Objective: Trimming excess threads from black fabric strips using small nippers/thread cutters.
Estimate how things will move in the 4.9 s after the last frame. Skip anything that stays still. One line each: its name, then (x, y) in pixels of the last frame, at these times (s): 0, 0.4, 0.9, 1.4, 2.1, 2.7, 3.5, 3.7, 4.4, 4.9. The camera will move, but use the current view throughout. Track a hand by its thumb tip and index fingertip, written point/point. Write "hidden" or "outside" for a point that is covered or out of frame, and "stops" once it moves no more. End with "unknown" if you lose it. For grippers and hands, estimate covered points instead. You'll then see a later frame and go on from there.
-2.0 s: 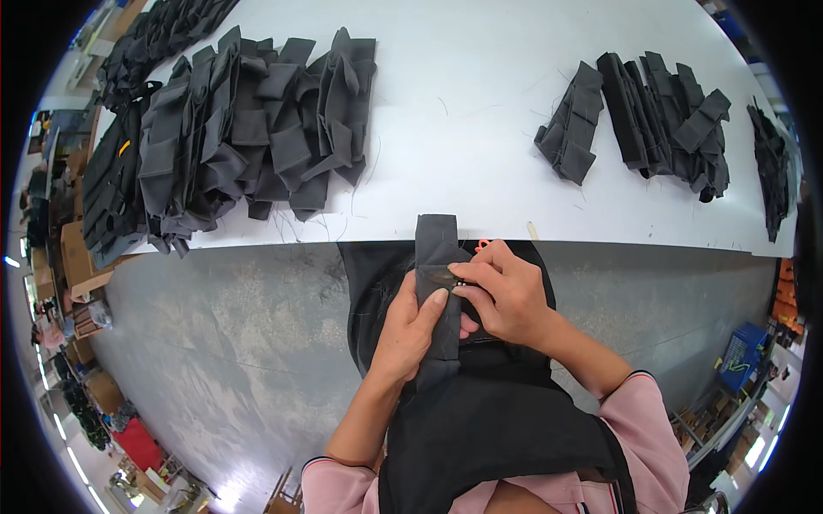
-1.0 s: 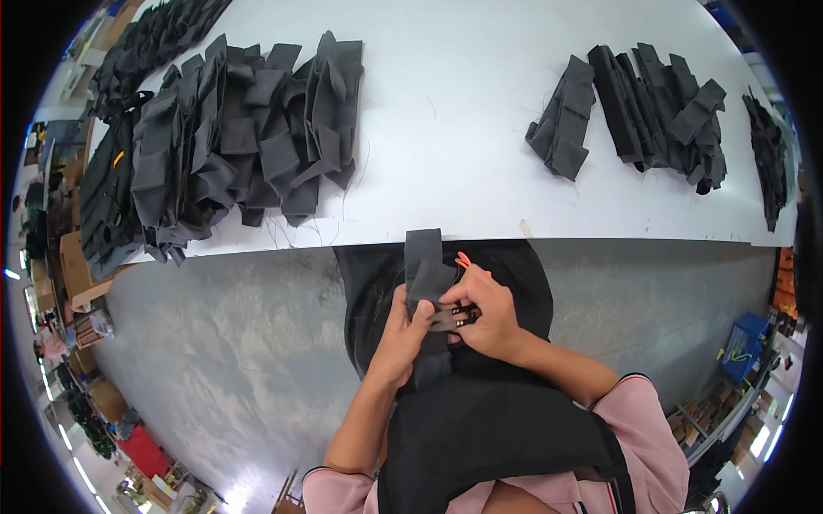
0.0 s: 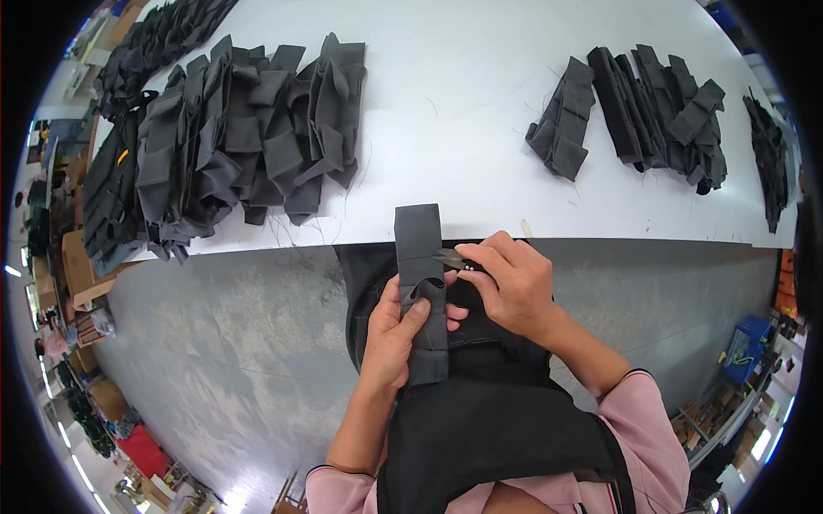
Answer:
black fabric strip: (422, 293) (424, 291) (430, 292) (434, 293) (430, 289) (406, 272) (403, 272) (406, 274) (419, 295) (424, 307)
thread nippers with orange cord: (465, 263) (467, 263) (448, 267) (444, 270) (450, 256) (456, 295) (446, 297) (446, 297) (450, 296) (446, 312)
left hand: (428, 298)/(428, 268) (430, 297)/(429, 266) (435, 299)/(426, 260) (438, 303)/(431, 264) (434, 295)/(432, 262) (401, 277)/(415, 257) (399, 271)/(412, 256) (402, 273)/(414, 258) (415, 297)/(427, 291) (433, 322)/(431, 306)
right hand: (470, 271)/(467, 250) (472, 271)/(476, 251) (462, 277)/(446, 253) (465, 274)/(444, 254) (456, 264)/(445, 243) (472, 305)/(459, 285) (459, 303)/(446, 283) (457, 307)/(446, 285) (458, 301)/(450, 285) (458, 319)/(447, 303)

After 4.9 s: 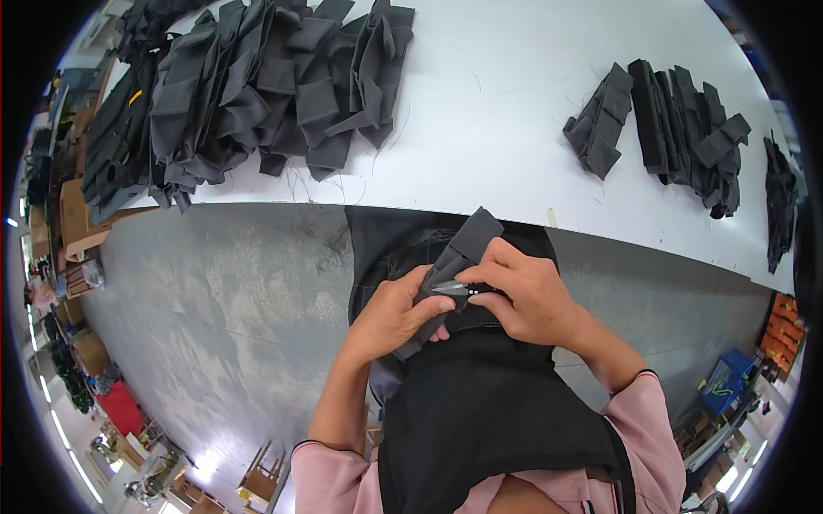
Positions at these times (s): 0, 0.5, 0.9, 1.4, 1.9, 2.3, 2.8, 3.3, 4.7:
black fabric strip: (442, 281) (451, 293) (438, 256) (401, 212) (404, 217) (403, 213) (405, 212) (387, 218) (424, 229)
thread nippers with orange cord: (468, 289) (468, 295) (487, 269) (480, 296) (477, 302) (466, 308) (459, 306) (489, 294) (456, 333)
left hand: (452, 298)/(448, 281) (456, 308)/(457, 299) (448, 280)/(452, 271) (388, 206)/(404, 199) (390, 209)/(411, 205) (386, 203)/(408, 198) (387, 204)/(408, 199) (370, 210)/(407, 208) (412, 202)/(429, 196)
right hand: (479, 298)/(471, 280) (482, 300)/(464, 284) (481, 285)/(473, 260) (488, 305)/(483, 286) (488, 306)/(480, 293) (478, 313)/(468, 297) (468, 313)/(461, 299) (493, 308)/(492, 289) (471, 318)/(458, 319)

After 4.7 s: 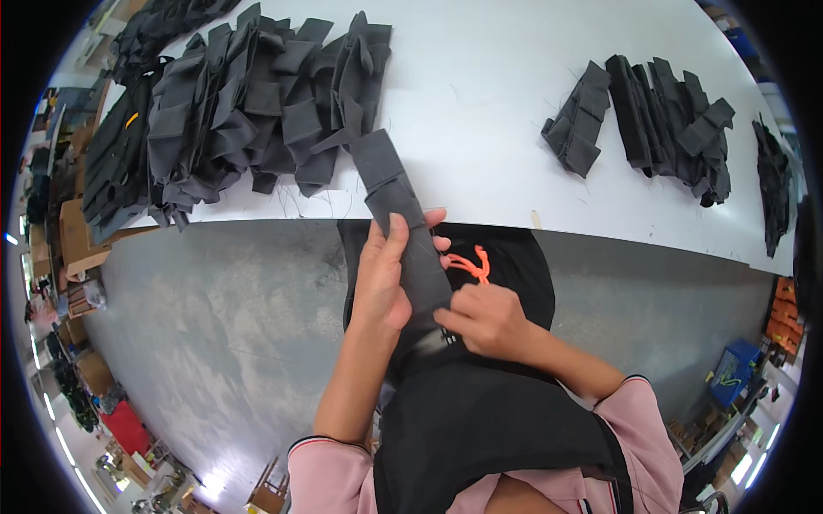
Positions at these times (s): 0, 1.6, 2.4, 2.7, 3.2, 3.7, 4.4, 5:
black fabric strip: (409, 238) (406, 235) (415, 238) (428, 241) (429, 245) (424, 243) (420, 241) (427, 245)
thread nippers with orange cord: (445, 337) (521, 245) (471, 289) (469, 293) (469, 296) (472, 304) (453, 304) (454, 310)
left hand: (394, 212)/(412, 206) (393, 217)/(408, 217) (411, 222)/(420, 222) (426, 227)/(435, 225) (428, 230)/(438, 230) (418, 226)/(433, 228) (408, 227)/(431, 230) (413, 234)/(432, 228)
right hand: (459, 322)/(446, 323) (518, 260)/(515, 238) (481, 295)/(478, 278) (484, 292)/(474, 282) (479, 303)/(470, 287) (482, 312)/(473, 296) (467, 310)/(458, 301) (469, 318)/(457, 303)

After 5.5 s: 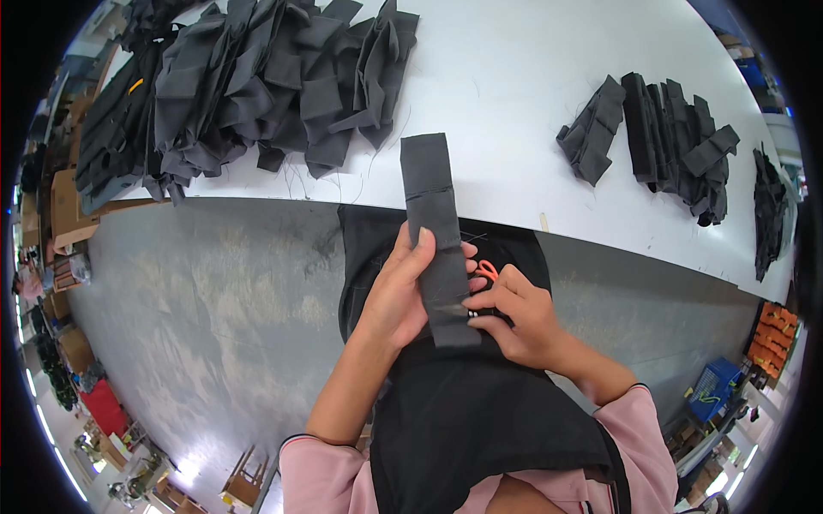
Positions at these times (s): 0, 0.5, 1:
thread nippers with orange cord: (468, 311) (457, 309) (484, 319)
right hand: (477, 318)/(475, 298) (469, 315)/(463, 297) (470, 330)/(463, 285)

